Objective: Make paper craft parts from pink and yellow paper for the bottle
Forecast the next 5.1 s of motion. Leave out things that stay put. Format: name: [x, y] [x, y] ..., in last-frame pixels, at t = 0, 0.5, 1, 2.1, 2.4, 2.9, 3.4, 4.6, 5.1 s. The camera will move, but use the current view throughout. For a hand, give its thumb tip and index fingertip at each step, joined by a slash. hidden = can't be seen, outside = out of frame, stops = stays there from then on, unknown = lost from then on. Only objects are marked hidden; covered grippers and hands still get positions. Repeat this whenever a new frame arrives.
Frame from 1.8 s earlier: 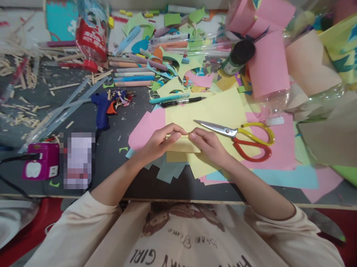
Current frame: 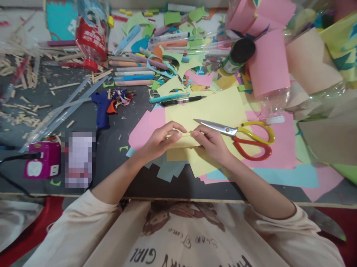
yellow paper rolled into a thin tube: [186, 139] [186, 135] [185, 133] [181, 140] [181, 142] [192, 134] [201, 124] [209, 112] [209, 113]
blue hot glue gun: [106, 103] [106, 103] [106, 103] [106, 103] [106, 103] [106, 103] [107, 101] [157, 110] [158, 111]
left hand: [183, 134]/[184, 133] [184, 131]/[181, 132] [182, 130]/[179, 131] [190, 140]/[177, 139] [191, 141]/[178, 139] [149, 107]/[149, 110] [117, 113]/[103, 109] [156, 125]/[151, 106] [158, 123]/[152, 106]
right hand: [192, 131]/[195, 142] [189, 130]/[195, 137] [188, 131]/[194, 135] [180, 143]/[184, 144] [178, 145]/[184, 144] [188, 134]/[194, 136] [199, 122]/[206, 126] [209, 110]/[213, 117] [208, 112]/[212, 117]

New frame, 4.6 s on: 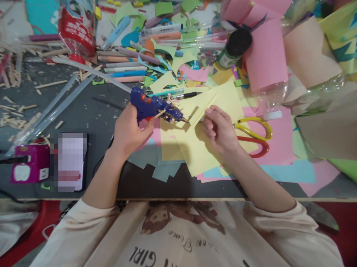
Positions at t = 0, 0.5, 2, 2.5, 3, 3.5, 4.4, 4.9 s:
yellow paper rolled into a thin tube: [204, 109] [204, 110] [187, 129] [192, 125] [189, 124] [185, 125] [189, 124] [184, 126]
blue hot glue gun: [151, 108] [151, 109] [133, 96] [94, 96] [95, 101] stops
left hand: [151, 124]/[144, 104] [152, 122]/[145, 104] [138, 112]/[128, 95] [115, 113]/[92, 105] [155, 112]/[157, 108] [177, 126]/[179, 112] [186, 133]/[179, 130] [179, 130]/[176, 131]
right hand: [204, 107]/[208, 114] [203, 109]/[207, 114] [187, 128]/[191, 131] [189, 124]/[197, 127] [187, 122]/[193, 127] [185, 123]/[190, 127] [188, 124]/[189, 125] [185, 129]/[189, 130]

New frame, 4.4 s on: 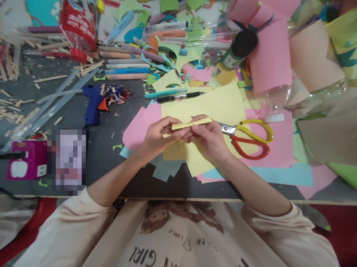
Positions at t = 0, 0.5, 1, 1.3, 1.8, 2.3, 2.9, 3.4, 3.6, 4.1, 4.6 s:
yellow paper rolled into a thin tube: [191, 124] [187, 126] [187, 127] [186, 128] [181, 130] [181, 129] [184, 126] [184, 127] [183, 129] [182, 130] [182, 121]
left hand: [189, 133]/[181, 130] [182, 130]/[178, 131] [181, 130]/[178, 131] [182, 131]/[178, 131] [183, 132]/[180, 132] [183, 131]/[180, 132] [180, 129]/[177, 127] [179, 129]/[177, 127] [180, 132]/[179, 130] [182, 132]/[181, 132] [173, 122]/[170, 121]
right hand: [191, 125]/[192, 125] [188, 129]/[192, 131] [187, 130]/[192, 133] [187, 131]/[191, 134] [186, 130]/[188, 131] [185, 132]/[185, 129] [189, 128]/[190, 127] [189, 129]/[190, 128] [187, 130]/[188, 130] [186, 132]/[187, 130] [195, 121]/[197, 122]

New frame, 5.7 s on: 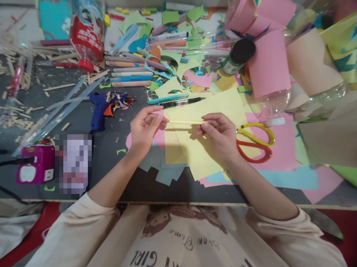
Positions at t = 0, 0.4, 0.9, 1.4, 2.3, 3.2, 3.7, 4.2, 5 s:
yellow paper rolled into a thin tube: [185, 122] [192, 132] [189, 136] [185, 137] [165, 118] [160, 115] stops
left hand: [164, 116]/[163, 112] [186, 143]/[183, 143] [191, 162]/[187, 119] [191, 160]/[183, 119] [174, 129]/[167, 107] [157, 117]/[157, 112] [157, 116]/[160, 115] [156, 116]/[139, 94] [177, 131]/[181, 127]
right hand: [201, 124]/[202, 122] [197, 128]/[196, 127] [189, 135]/[191, 137] [183, 140]/[184, 143] [184, 142]/[177, 139] [183, 141]/[179, 133] [195, 126]/[199, 129] [196, 125]/[201, 122] [192, 131]/[188, 129]

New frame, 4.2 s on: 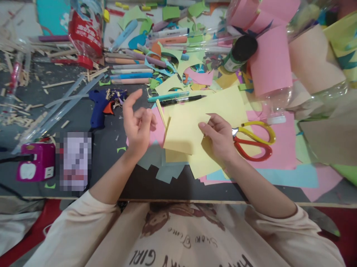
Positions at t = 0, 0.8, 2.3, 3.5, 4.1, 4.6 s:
small yellow paper sheet: [186, 133] [184, 136] [185, 140] [184, 145] [185, 138] [184, 136]
left hand: [156, 114]/[139, 91] [177, 129]/[181, 125] [181, 132]/[183, 130] [186, 136]/[185, 135] [182, 132]/[182, 131] [175, 126]/[178, 123]
right hand: [197, 123]/[202, 120] [192, 129]/[189, 128] [188, 132]/[187, 133] [187, 135]/[185, 135] [189, 132]/[189, 132] [192, 127]/[194, 126]

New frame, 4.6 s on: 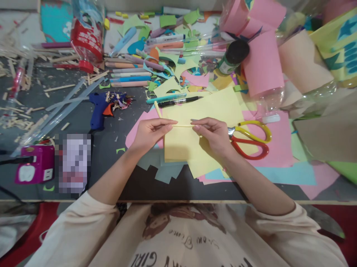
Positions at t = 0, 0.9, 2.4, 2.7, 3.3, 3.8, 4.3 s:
left hand: [173, 126]/[176, 123] [181, 132]/[183, 130] [181, 133]/[183, 130] [180, 133]/[181, 131] [180, 132]/[182, 133] [178, 131]/[180, 129] [177, 132]/[180, 128]
right hand: [190, 127]/[191, 126] [188, 133]/[189, 132] [186, 131]/[185, 132] [185, 132]/[185, 132] [184, 131]/[185, 133] [187, 130]/[185, 129] [187, 133]/[186, 129]

